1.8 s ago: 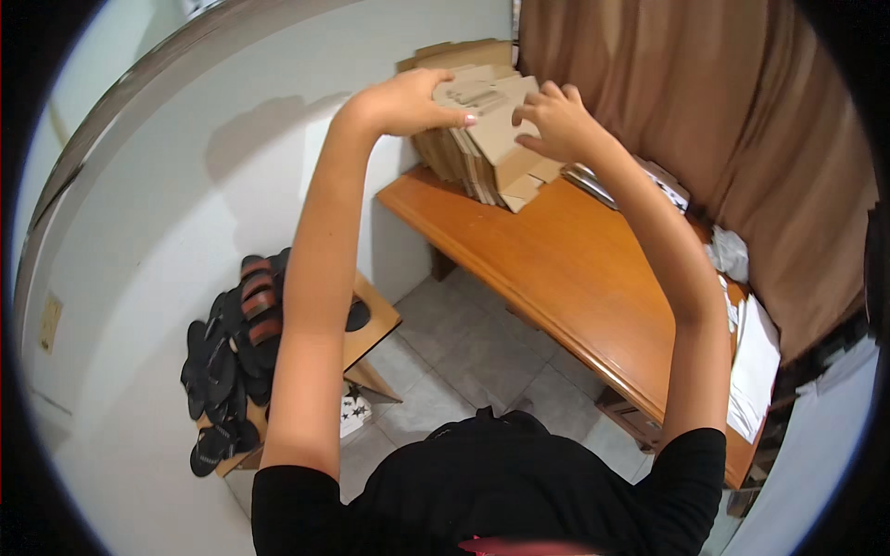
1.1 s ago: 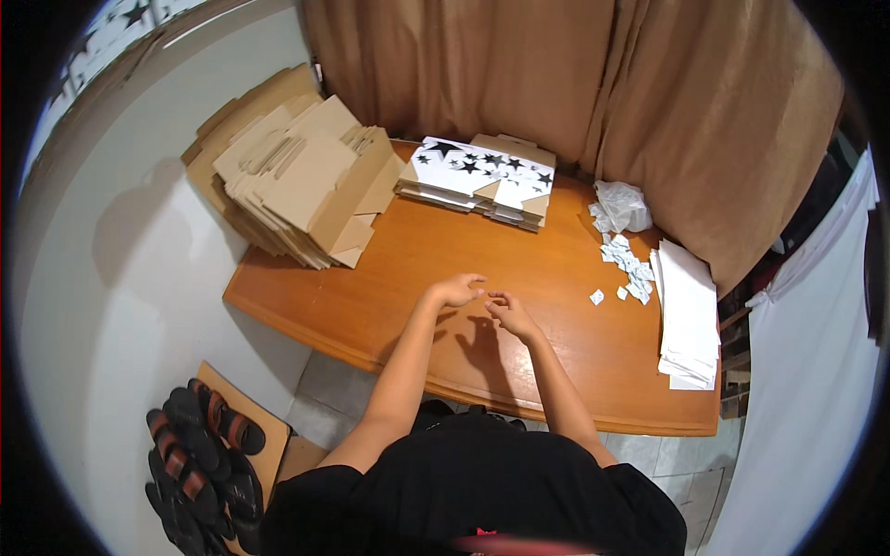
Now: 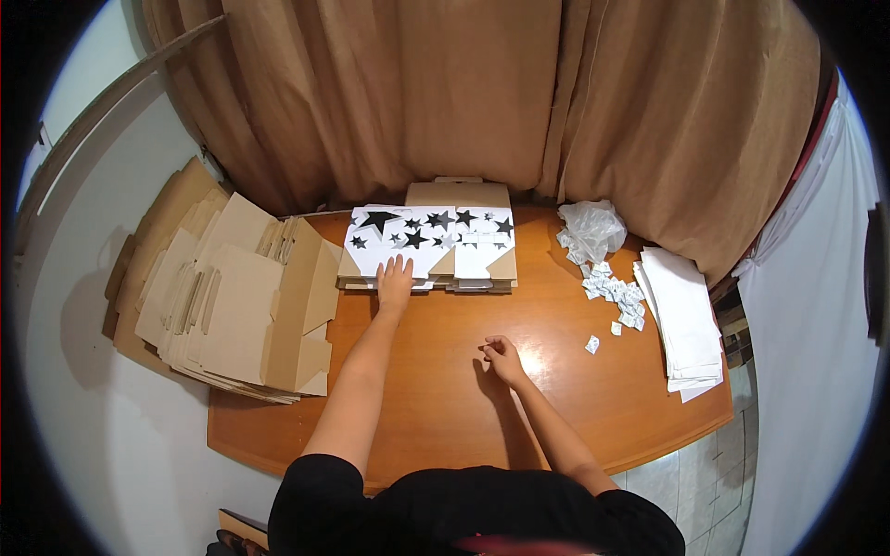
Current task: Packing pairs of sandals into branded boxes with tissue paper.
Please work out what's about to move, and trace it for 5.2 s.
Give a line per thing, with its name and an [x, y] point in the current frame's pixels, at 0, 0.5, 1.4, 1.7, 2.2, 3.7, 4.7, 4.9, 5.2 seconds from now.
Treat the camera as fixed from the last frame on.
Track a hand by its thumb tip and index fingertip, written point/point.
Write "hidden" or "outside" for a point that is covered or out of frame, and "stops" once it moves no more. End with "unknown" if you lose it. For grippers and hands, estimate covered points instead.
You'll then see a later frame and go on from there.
white shoe box with black stars: [431, 234] [433, 238] [448, 264] [497, 308] [495, 354] [502, 413] stops
left hand: [411, 281]/[408, 260] [411, 274]/[411, 271] [433, 234]/[421, 234] [458, 238]/[442, 244] [414, 339]/[401, 326] [452, 438]/[391, 407] [459, 450]/[430, 388] [467, 455]/[427, 388] [468, 457]/[426, 391]
right hand: [485, 347]/[485, 340] [496, 350]/[496, 343] [517, 351]/[515, 345] [489, 359]/[509, 337] [546, 375]/[550, 363] [564, 392]/[576, 369] [566, 410]/[565, 385] [578, 403]/[593, 382] [621, 393]/[606, 394]

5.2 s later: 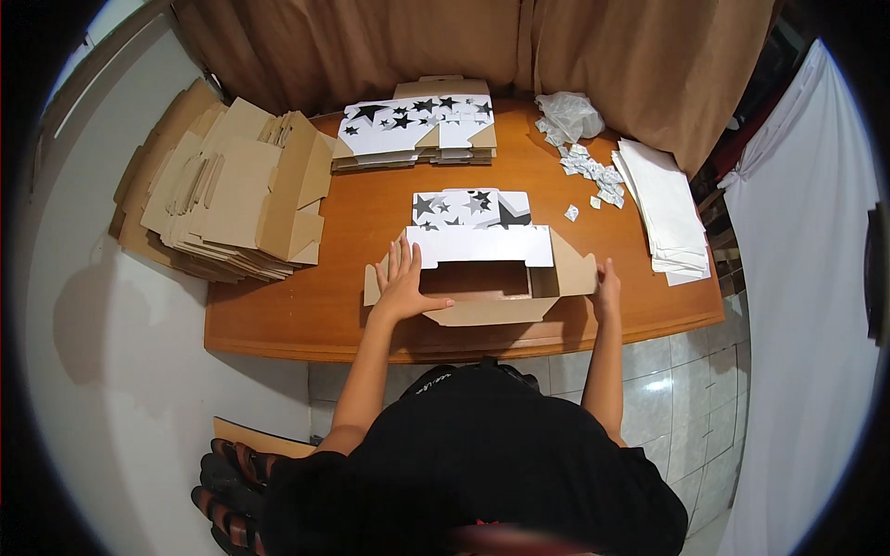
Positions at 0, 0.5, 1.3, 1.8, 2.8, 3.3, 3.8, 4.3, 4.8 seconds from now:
white shoe box with black stars: [477, 257] [475, 260] [468, 250] [472, 249] [475, 253] [474, 254] [472, 256] [470, 257] [437, 229]
left hand: [451, 309]/[411, 244] [450, 316]/[412, 244] [398, 272]/[375, 254] [454, 292]/[445, 277] [443, 273]/[420, 249] [437, 266]/[410, 245] [437, 269]/[412, 245] [427, 290]/[406, 286] [390, 252]/[358, 239]
right hand: [603, 259]/[589, 262] [522, 267]/[538, 234] [505, 264]/[529, 215] [502, 265]/[524, 221] [523, 231]/[527, 220] [506, 257]/[530, 221] [500, 268]/[526, 223] [503, 255]/[531, 220] [488, 248]/[517, 212]

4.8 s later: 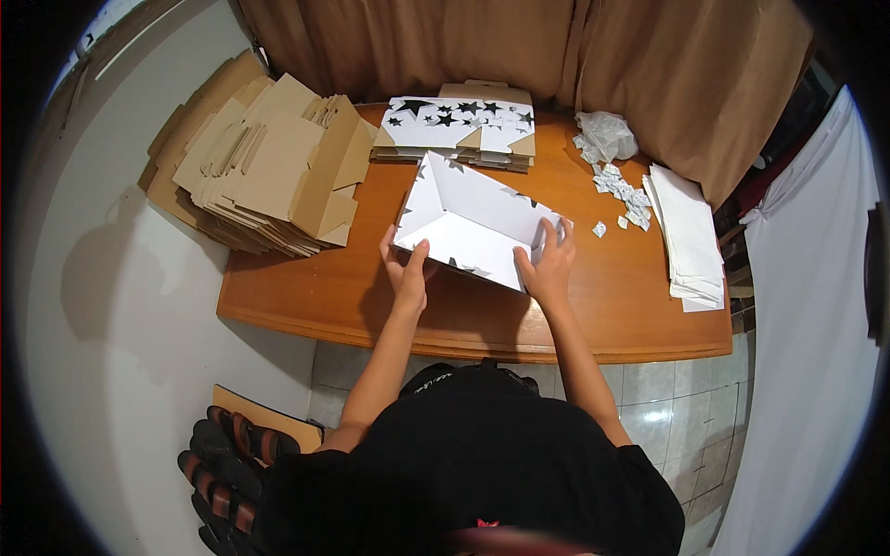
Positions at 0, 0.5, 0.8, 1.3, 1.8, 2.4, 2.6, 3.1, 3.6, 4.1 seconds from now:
white shoe box with black stars: [476, 225] [473, 233] [466, 222] [463, 192] [488, 225] [500, 230] stops
left hand: [426, 242]/[395, 225] [443, 250]/[402, 218] [458, 251]/[409, 213] [494, 277]/[494, 252] [511, 308]/[520, 283] [443, 259]/[429, 238] [449, 268]/[433, 248] [457, 270]/[439, 246] [594, 298]/[598, 273] [648, 301]/[643, 280]
right hand: [519, 251]/[551, 220] [513, 250]/[539, 204] [516, 238]/[536, 202] [548, 219]/[546, 213] [541, 256]/[542, 252] [552, 236]/[573, 211] [545, 236]/[561, 208] [546, 231]/[563, 212] [631, 287]/[639, 281] [671, 281]/[679, 271]

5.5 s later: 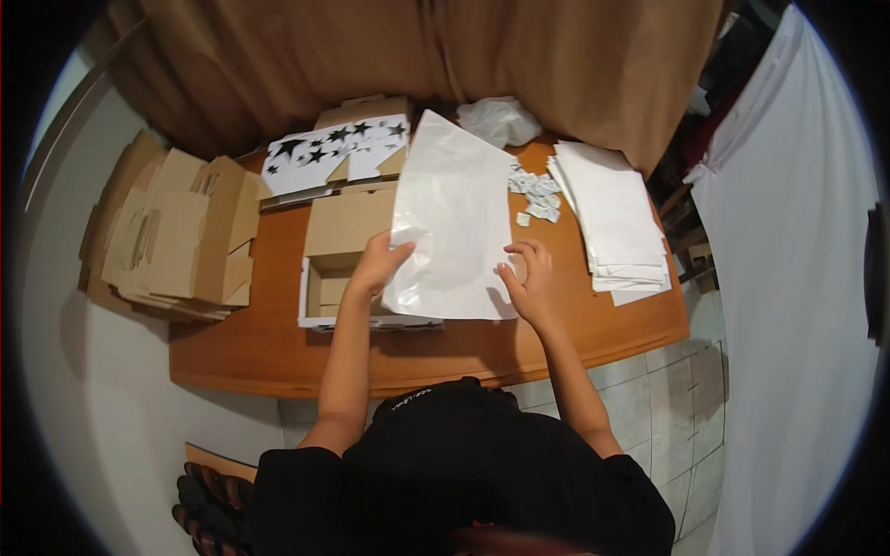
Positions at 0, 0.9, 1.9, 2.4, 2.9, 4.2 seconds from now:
white tissue paper sheet: [452, 222] [360, 267] [367, 249] [372, 250] [370, 253] [353, 267]
left hand: [413, 246]/[416, 237] [351, 285]/[335, 251] [370, 304]/[371, 297] [336, 249]/[333, 249] [346, 267]/[345, 243] [304, 522]/[299, 519]
right hand: [501, 267]/[509, 250] [391, 246]/[392, 217] [414, 253]/[408, 224] [409, 255]/[409, 227] [410, 258]/[408, 228] [323, 496]/[313, 492]

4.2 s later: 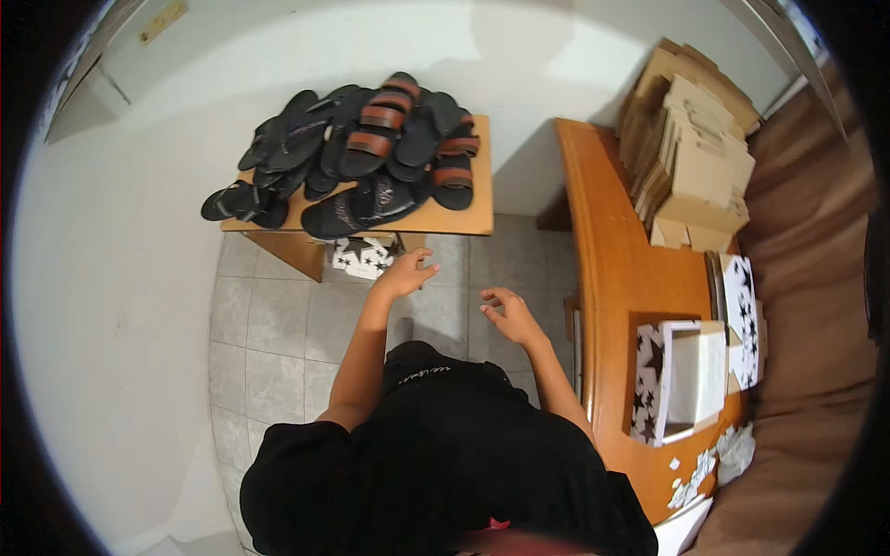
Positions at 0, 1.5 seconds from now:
left hand: [439, 269]/[430, 255] [354, 192]/[358, 188]
right hand: [484, 307]/[485, 293] [379, 140]/[417, 140]

